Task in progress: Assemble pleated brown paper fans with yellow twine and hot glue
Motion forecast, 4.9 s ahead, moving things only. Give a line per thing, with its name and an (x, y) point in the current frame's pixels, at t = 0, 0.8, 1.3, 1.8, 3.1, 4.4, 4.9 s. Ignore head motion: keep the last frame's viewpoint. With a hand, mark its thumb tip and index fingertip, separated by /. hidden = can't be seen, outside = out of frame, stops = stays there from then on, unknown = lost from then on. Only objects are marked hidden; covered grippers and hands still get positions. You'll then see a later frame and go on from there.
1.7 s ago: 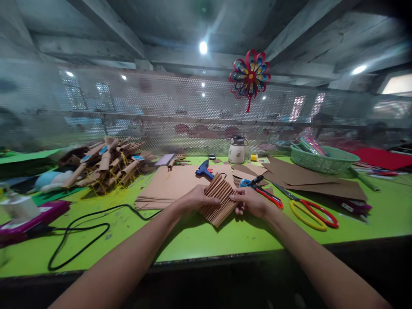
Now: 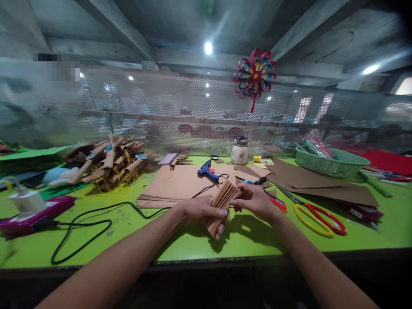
pleated brown paper: (221, 206) (221, 206) (225, 205) (227, 196) (224, 190) (225, 196) (226, 191)
left hand: (227, 215)/(229, 222) (228, 214)/(227, 227) (234, 219)/(227, 224) (226, 201)/(220, 205) (219, 194)/(217, 191) (218, 197)/(209, 201) (218, 197)/(210, 200)
right hand: (232, 205)/(230, 197) (233, 207)/(227, 197) (234, 203)/(230, 193) (233, 197)/(228, 189) (232, 194)/(230, 196) (231, 198)/(230, 197) (230, 199)/(228, 185)

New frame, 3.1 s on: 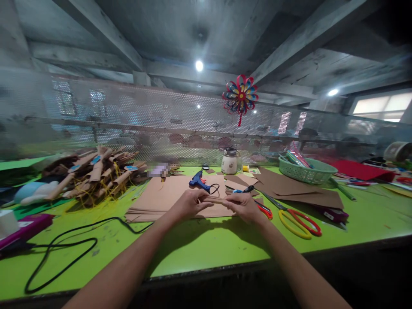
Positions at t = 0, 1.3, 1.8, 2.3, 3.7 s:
pleated brown paper: (216, 200) (217, 206) (218, 201) (219, 202) (216, 211)
left hand: (212, 204)/(209, 202) (210, 207)/(202, 212) (210, 207)/(202, 211) (212, 209)/(206, 211) (217, 214)/(211, 219)
right hand: (223, 203)/(221, 206) (223, 208)/(221, 207) (222, 209)/(220, 196) (220, 209)/(220, 200) (216, 212)/(218, 218)

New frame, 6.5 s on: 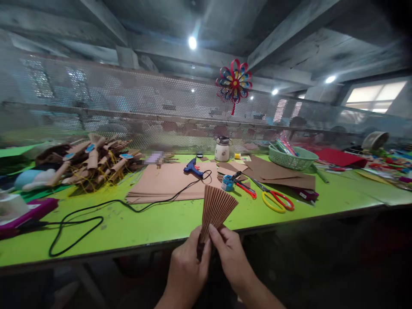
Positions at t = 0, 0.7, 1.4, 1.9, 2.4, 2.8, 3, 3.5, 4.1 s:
pleated brown paper: (214, 215) (216, 223) (203, 243) (200, 238) (196, 243) (189, 254) (193, 259) (198, 265) (211, 286)
left hand: (207, 243)/(205, 230) (213, 251)/(215, 241) (217, 268)/(221, 266) (216, 262)/(221, 257) (209, 262)/(214, 259) (205, 257)/(205, 248) (205, 254)/(202, 247) (208, 258)/(207, 253) (219, 275)/(221, 264)
right hand: (210, 227)/(202, 235) (222, 238)/(215, 254) (217, 253)/(206, 271) (220, 271)/(215, 254) (215, 277)/(208, 255) (219, 284)/(209, 268) (215, 276)/(210, 277) (217, 272)/(217, 286) (218, 247)/(212, 252)

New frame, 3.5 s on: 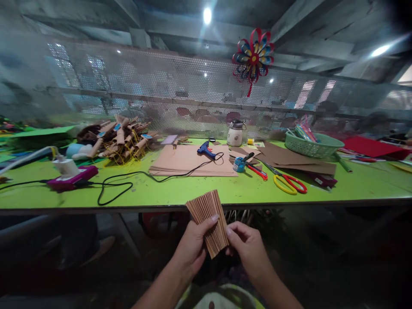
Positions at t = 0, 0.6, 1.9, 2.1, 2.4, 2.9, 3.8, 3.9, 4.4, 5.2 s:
pleated brown paper: (209, 222) (220, 238) (217, 228) (216, 228) (214, 232) (223, 232) (224, 220) (227, 215) (211, 157) (212, 167)
left hand: (219, 217)/(217, 215) (227, 230)/(229, 225) (232, 219)/(229, 220) (231, 222)/(228, 227) (228, 229)/(233, 238) (236, 245)/(239, 241) (246, 229)/(247, 216) (247, 221)/(248, 214) (221, 151)/(220, 154) (221, 160)/(219, 163)
right hand: (226, 228)/(225, 239) (227, 210)/(222, 214) (225, 201)/(224, 207) (222, 200)/(217, 208) (220, 207)/(212, 211) (221, 229)/(209, 208) (222, 204)/(211, 202) (223, 197)/(212, 193) (257, 168)/(252, 171) (258, 148)/(256, 153)

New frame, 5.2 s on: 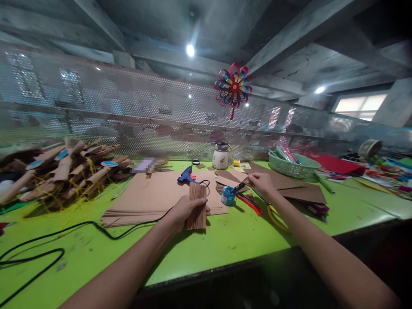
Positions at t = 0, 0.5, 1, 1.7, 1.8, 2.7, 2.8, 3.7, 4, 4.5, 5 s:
pleated brown paper: (197, 207) (192, 210) (190, 219) (183, 201) (182, 197) (187, 210) stops
yellow twine spool: (237, 163) (237, 163) (236, 164) (257, 163) (257, 186) (222, 248) (219, 240) (223, 231) (208, 194) (185, 182) (203, 193)
blue sticker roll with black marker: (228, 196) (228, 196) (228, 196) (228, 196) (228, 196) (227, 196) (227, 195) (198, 165) stops
left hand: (209, 199)/(206, 201) (201, 196)/(198, 200) (187, 198)/(178, 186) (198, 196)/(201, 196) (201, 199)/(205, 205) (220, 257)/(237, 239) (221, 248)/(233, 233) (226, 242)/(229, 228) (211, 191)/(215, 186) (184, 180)/(188, 178) (202, 185)/(203, 187)
right hand: (248, 177)/(246, 182) (242, 165)/(243, 163) (232, 165)/(234, 163) (251, 168)/(255, 166) (255, 191)/(254, 186) (229, 201)/(230, 184) (225, 198)/(227, 180) (204, 156)/(205, 156) (219, 176)/(206, 188) (315, 225)/(304, 224) outside

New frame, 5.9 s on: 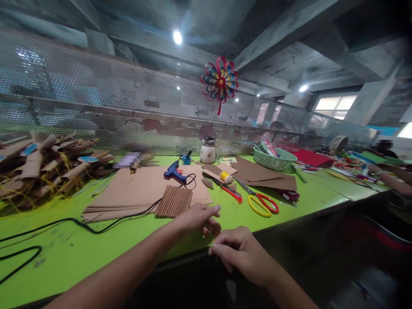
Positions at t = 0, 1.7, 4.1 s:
left hand: (223, 210)/(223, 220) (159, 224)/(160, 222) unknown
right hand: (213, 249)/(213, 262) (211, 179)/(212, 178) (251, 141)/(250, 142)

